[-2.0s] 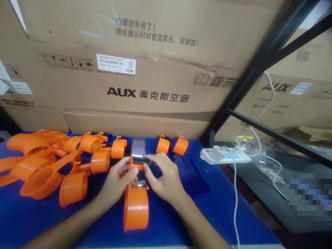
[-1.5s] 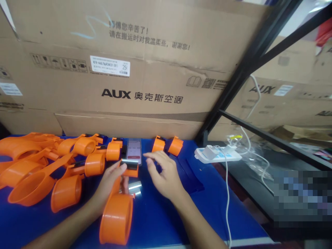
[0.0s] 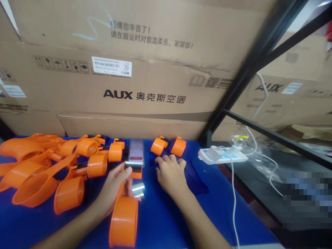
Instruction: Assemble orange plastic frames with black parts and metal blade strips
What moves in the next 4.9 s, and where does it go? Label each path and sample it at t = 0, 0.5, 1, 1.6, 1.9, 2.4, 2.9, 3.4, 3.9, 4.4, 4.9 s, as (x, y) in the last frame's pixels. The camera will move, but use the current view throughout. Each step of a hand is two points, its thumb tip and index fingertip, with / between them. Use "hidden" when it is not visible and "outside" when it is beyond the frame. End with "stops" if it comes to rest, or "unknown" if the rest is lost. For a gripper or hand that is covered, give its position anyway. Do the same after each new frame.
orange plastic tape dispenser frame: (124, 210) (125, 211) (124, 210) (127, 205) (128, 206) (130, 209) (130, 209) (129, 211) (129, 213) (128, 218) (126, 217)
black plastic clip: (134, 168) (135, 168) (134, 168) (127, 163) (128, 165) (129, 167) (129, 167) (130, 168) (129, 168) (134, 170) hidden
small round blue plastic piece: hidden hidden hidden (141, 163) (144, 166) (141, 170) (140, 170) (139, 170) (138, 170) (143, 180) (135, 179)
left hand: (134, 166)/(132, 172) (134, 166)/(131, 173) (134, 166)/(132, 172) (134, 168)/(132, 168) (134, 169)/(133, 167) (136, 172)/(135, 168) (136, 170)/(134, 169) (136, 172)/(135, 169) (136, 173)/(135, 164) (141, 186)/(137, 156) (142, 179)/(144, 165)
right hand: (159, 167)/(157, 163) (154, 166)/(155, 164) (152, 168)/(152, 165) (146, 164)/(143, 156) (148, 166)/(144, 160) (145, 174)/(143, 167) (141, 172)/(142, 167) (143, 177)/(147, 181) (143, 176)/(147, 178) (144, 171)/(141, 162) (136, 174)/(140, 167)

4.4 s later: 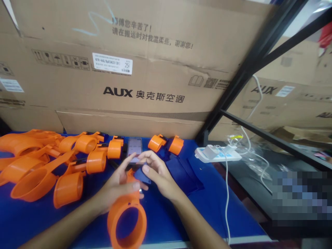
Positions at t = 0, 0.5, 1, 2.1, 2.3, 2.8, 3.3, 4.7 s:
orange plastic tape dispenser frame: (127, 211) (125, 211) (124, 199) (123, 196) (124, 197) (135, 184) (138, 176) (140, 177)
black plastic clip: (133, 166) hidden hidden hidden hidden hidden hidden (134, 143)
small round blue plastic piece: (142, 176) (133, 174) (127, 163) (116, 160) (116, 161) (121, 159) (124, 161) hidden
long blue plastic cover: hidden hidden (165, 168) (143, 166) (141, 165) (144, 163) (143, 162) (143, 153)
left hand: (140, 181)/(136, 154) (141, 175)/(142, 161) (130, 160)/(136, 163) (119, 159)/(138, 160) (118, 161)/(136, 160) (125, 159)/(124, 152) (126, 162)/(124, 150) (136, 180)/(125, 144)
right hand: (143, 167)/(140, 158) (135, 169)/(138, 163) (171, 157)/(174, 150) (147, 160)/(144, 148) (141, 163)/(135, 147) (139, 169)/(139, 152) (140, 166)/(139, 151) (150, 156)/(149, 172)

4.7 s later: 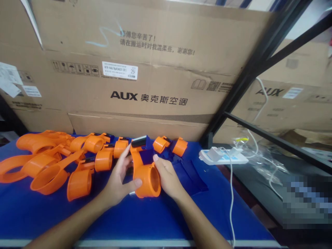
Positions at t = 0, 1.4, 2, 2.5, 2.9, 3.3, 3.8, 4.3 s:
orange plastic tape dispenser frame: (145, 174) (88, 207) (73, 198) (71, 193) stops
orange plastic tape dispenser frame: (53, 174) hidden (48, 154) (122, 176) (134, 173) (121, 173) (122, 174) (129, 181)
metal blade strip: hidden hidden hidden hidden hidden (138, 182) (141, 173) (152, 151)
right hand: (154, 155)/(153, 171) (88, 197)/(92, 196) (67, 200)/(84, 182) (141, 147)/(139, 144) (151, 144)/(145, 146) (144, 185)/(139, 181) (148, 171)/(146, 173) (154, 153)/(152, 150)

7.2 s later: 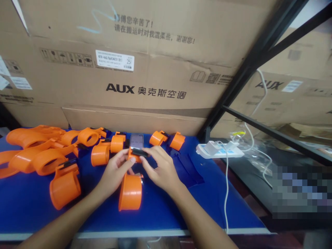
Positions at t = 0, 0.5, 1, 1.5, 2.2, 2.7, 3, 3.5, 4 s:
metal blade strip: (136, 148) (136, 148) (135, 149) (134, 148) (131, 151) (129, 151) stops
black plastic clip: (140, 153) (138, 155) (134, 152) (134, 152) (130, 154) stops
small round blue plastic piece: hidden hidden (157, 169) (151, 159) (144, 157) (140, 154) (138, 155) (138, 156) (137, 153)
right hand: (144, 157)/(140, 150) (146, 160)/(141, 149) (157, 172)/(155, 167) (147, 157)/(146, 156) (147, 153)/(146, 139) (143, 159)/(139, 147) (141, 162)/(138, 147) (144, 165)/(138, 146) (142, 164)/(135, 148)

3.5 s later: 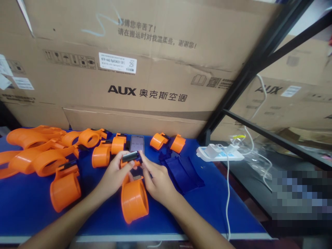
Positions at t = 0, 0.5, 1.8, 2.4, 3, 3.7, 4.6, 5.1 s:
orange plastic tape dispenser frame: (133, 193) (133, 191) (127, 205) (128, 206) (130, 201) (132, 190) (135, 167) (132, 156)
small round blue plastic piece: (140, 158) (138, 155) (139, 169) (140, 169) (138, 168) (128, 157) (124, 162) hidden
long blue plastic cover: hidden hidden (182, 171) (173, 171) (158, 174) (140, 156) (146, 162) (142, 166)
left hand: (135, 160)/(134, 155) (135, 158)/(133, 150) (142, 170)/(143, 157) (142, 169)/(144, 159) (137, 166)/(143, 156) (130, 153)/(143, 150) (127, 161)/(124, 143) (133, 161)/(125, 151)
right hand: (145, 168)/(140, 148) (144, 166)/(137, 150) (149, 157)/(149, 157) (178, 160)/(175, 155) (161, 156)/(158, 154) (143, 164)/(139, 147) (143, 171)/(142, 148) (142, 174)/(142, 154)

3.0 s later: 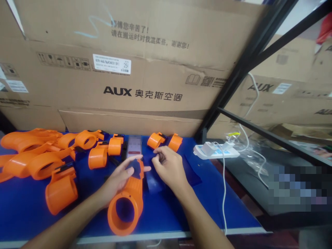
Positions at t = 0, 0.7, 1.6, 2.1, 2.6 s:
orange plastic tape dispenser frame: (127, 201) (128, 190) (131, 167) (129, 156) (127, 156)
small round blue plastic piece: (134, 168) (124, 157) (120, 163) hidden hidden
long blue plastic cover: (154, 173) (135, 156) (141, 161) (138, 166) (136, 166)
left hand: (133, 166)/(140, 156) (126, 153)/(140, 150) (123, 161)/(120, 143) (129, 161)/(122, 151) (127, 161)/(118, 152)
right hand: (158, 155)/(154, 154) (139, 164)/(135, 147) (138, 170)/(137, 148) (138, 173)/(138, 154) (138, 174)/(136, 154)

